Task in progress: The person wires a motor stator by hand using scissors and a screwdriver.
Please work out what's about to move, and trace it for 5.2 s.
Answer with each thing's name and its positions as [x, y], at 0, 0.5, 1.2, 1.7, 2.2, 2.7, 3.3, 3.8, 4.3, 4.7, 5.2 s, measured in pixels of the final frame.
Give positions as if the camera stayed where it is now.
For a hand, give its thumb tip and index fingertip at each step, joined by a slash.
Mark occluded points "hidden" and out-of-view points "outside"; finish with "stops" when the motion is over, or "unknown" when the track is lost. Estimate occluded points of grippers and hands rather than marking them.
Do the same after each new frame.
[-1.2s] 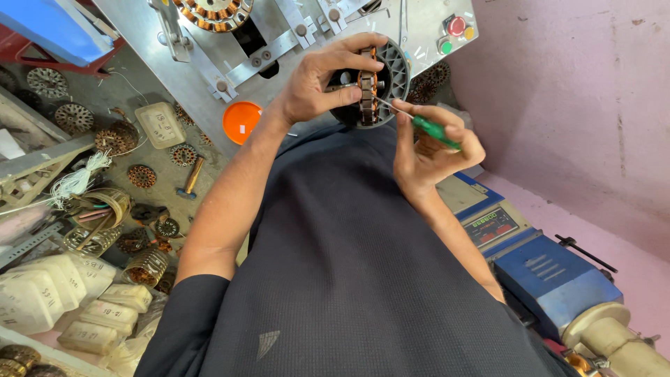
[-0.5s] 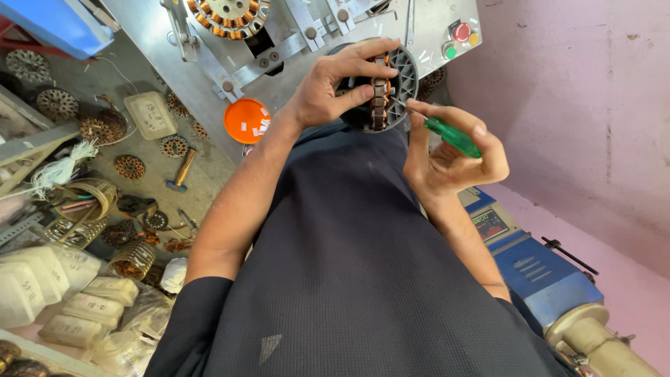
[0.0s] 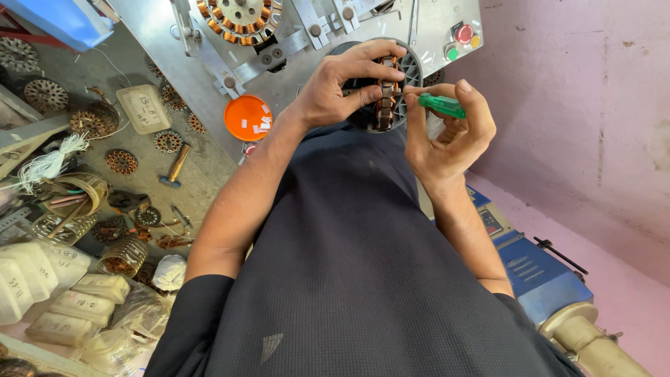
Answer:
green-handled screwdriver: [435, 103] [457, 76] [430, 98] [462, 112] [451, 112] [456, 114] [436, 122] [439, 129] [458, 132] [450, 131] [447, 131]
copper-wound stator with steel shaft: [386, 92] [386, 93] [373, 106] [375, 100] stops
copper-wound stator with white inserts: [240, 14] [240, 14] [240, 14] [240, 14] [240, 14] [240, 14] [240, 14] outside outside outside [231, 0]
left hand: [379, 94]/[398, 75] [379, 92]/[397, 73] [377, 96]/[388, 71] [257, 118]/[249, 110] [252, 123]/[247, 116] [243, 128]/[247, 122] [248, 122]/[240, 116] outside outside outside [264, 38]/[198, 17]
right hand: [409, 97]/[466, 86] [426, 81]/[472, 67] [409, 99]/[443, 95] [429, 102]/[484, 93] [421, 107]/[470, 95] [423, 107]/[472, 94] [418, 114]/[420, 105] [423, 120]/[423, 115] [439, 123]/[439, 118] [433, 122]/[430, 116] [428, 121]/[425, 117]

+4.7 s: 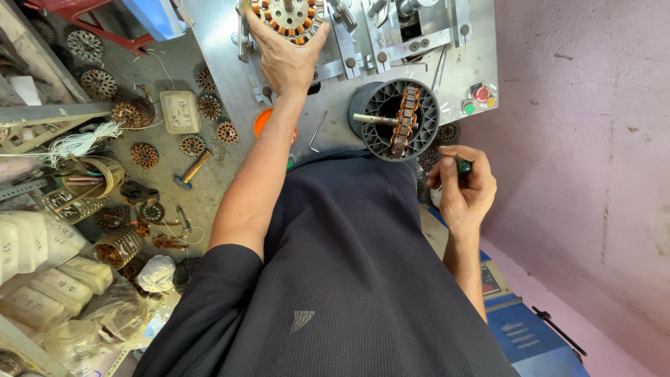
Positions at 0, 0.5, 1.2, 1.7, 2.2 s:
green-handled screwdriver: [462, 167] [458, 166] [454, 166] [454, 166] [408, 178]
left hand: [325, 24]/[244, 5] [307, 62]/[257, 33] [289, 140]/[287, 133] [287, 141]/[282, 137] [343, 162]/[339, 160]
right hand: [447, 156]/[445, 151] [443, 155]/[441, 151] [438, 154]/[435, 151] [438, 154]/[435, 152] [387, 171]/[391, 159]

